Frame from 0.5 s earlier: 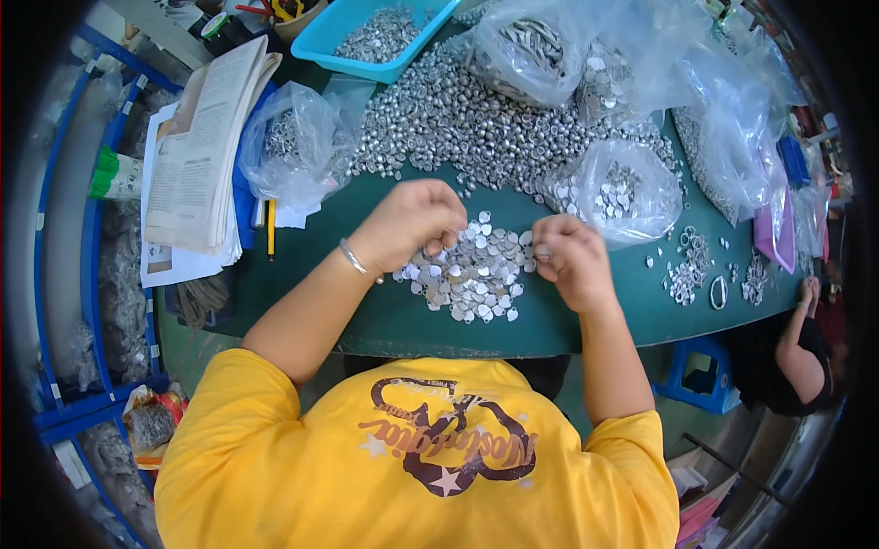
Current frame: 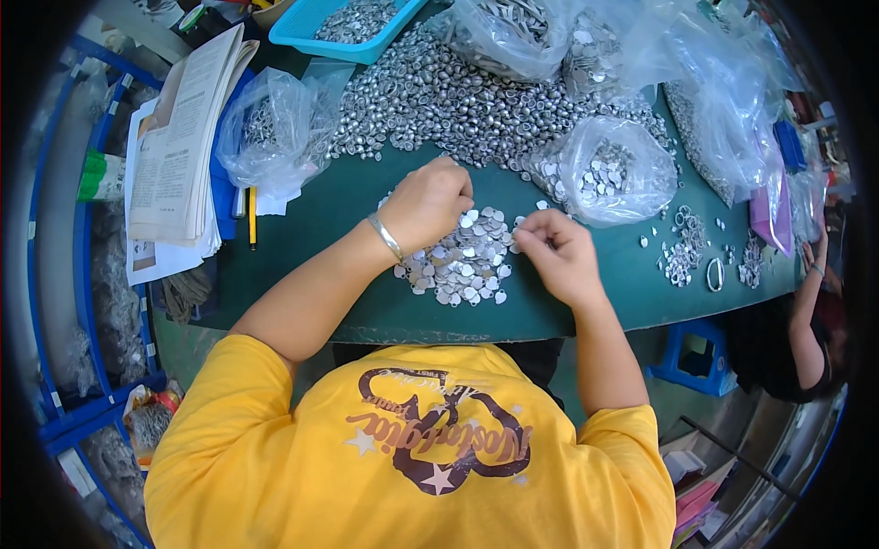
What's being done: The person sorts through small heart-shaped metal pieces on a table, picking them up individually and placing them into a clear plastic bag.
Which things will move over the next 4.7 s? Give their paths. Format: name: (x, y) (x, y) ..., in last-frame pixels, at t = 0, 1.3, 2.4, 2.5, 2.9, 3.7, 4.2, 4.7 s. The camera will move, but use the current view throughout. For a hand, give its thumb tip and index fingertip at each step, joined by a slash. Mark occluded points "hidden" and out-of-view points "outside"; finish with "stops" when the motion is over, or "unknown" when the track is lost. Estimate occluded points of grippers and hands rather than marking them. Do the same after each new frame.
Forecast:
small heart-shaped metal piece: hidden hidden (521, 255) (515, 258) (543, 260) hidden hidden hidden
left hand: (467, 202)/(461, 199) (470, 203)/(476, 202) (462, 223)/(458, 214) (461, 223)/(458, 219) (478, 208)/(476, 198) (546, 245)/(548, 240) (431, 219)/(435, 207) (461, 261)/(461, 253)
right hand: (527, 232)/(528, 228) (535, 235)/(528, 237) (524, 253)/(527, 240) (519, 262)/(522, 248) (545, 258)/(545, 256) (538, 210)/(516, 208) (611, 166)/(616, 150) (536, 257)/(540, 251)

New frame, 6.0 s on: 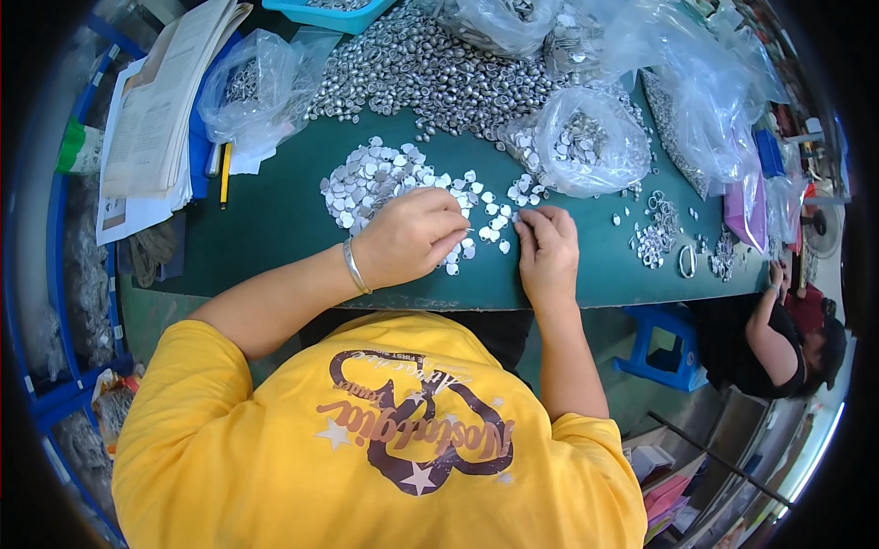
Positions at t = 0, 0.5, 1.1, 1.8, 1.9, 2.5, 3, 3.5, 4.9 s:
left hand: (456, 235)/(461, 228) (438, 218)/(445, 207) (439, 235)/(451, 227) (470, 128)/(475, 121) (471, 125)/(477, 116) (470, 197)/(481, 187) (461, 224)/(462, 210) (459, 187)/(451, 187) (448, 186)/(447, 179)
right hand: (521, 223)/(526, 213) (516, 230)/(503, 197) (506, 205)/(505, 191) (521, 220)/(521, 209) (522, 219)/(524, 209) (508, 224)/(510, 216) (493, 229)/(495, 219) (494, 201)/(492, 192) (472, 176)/(470, 165)

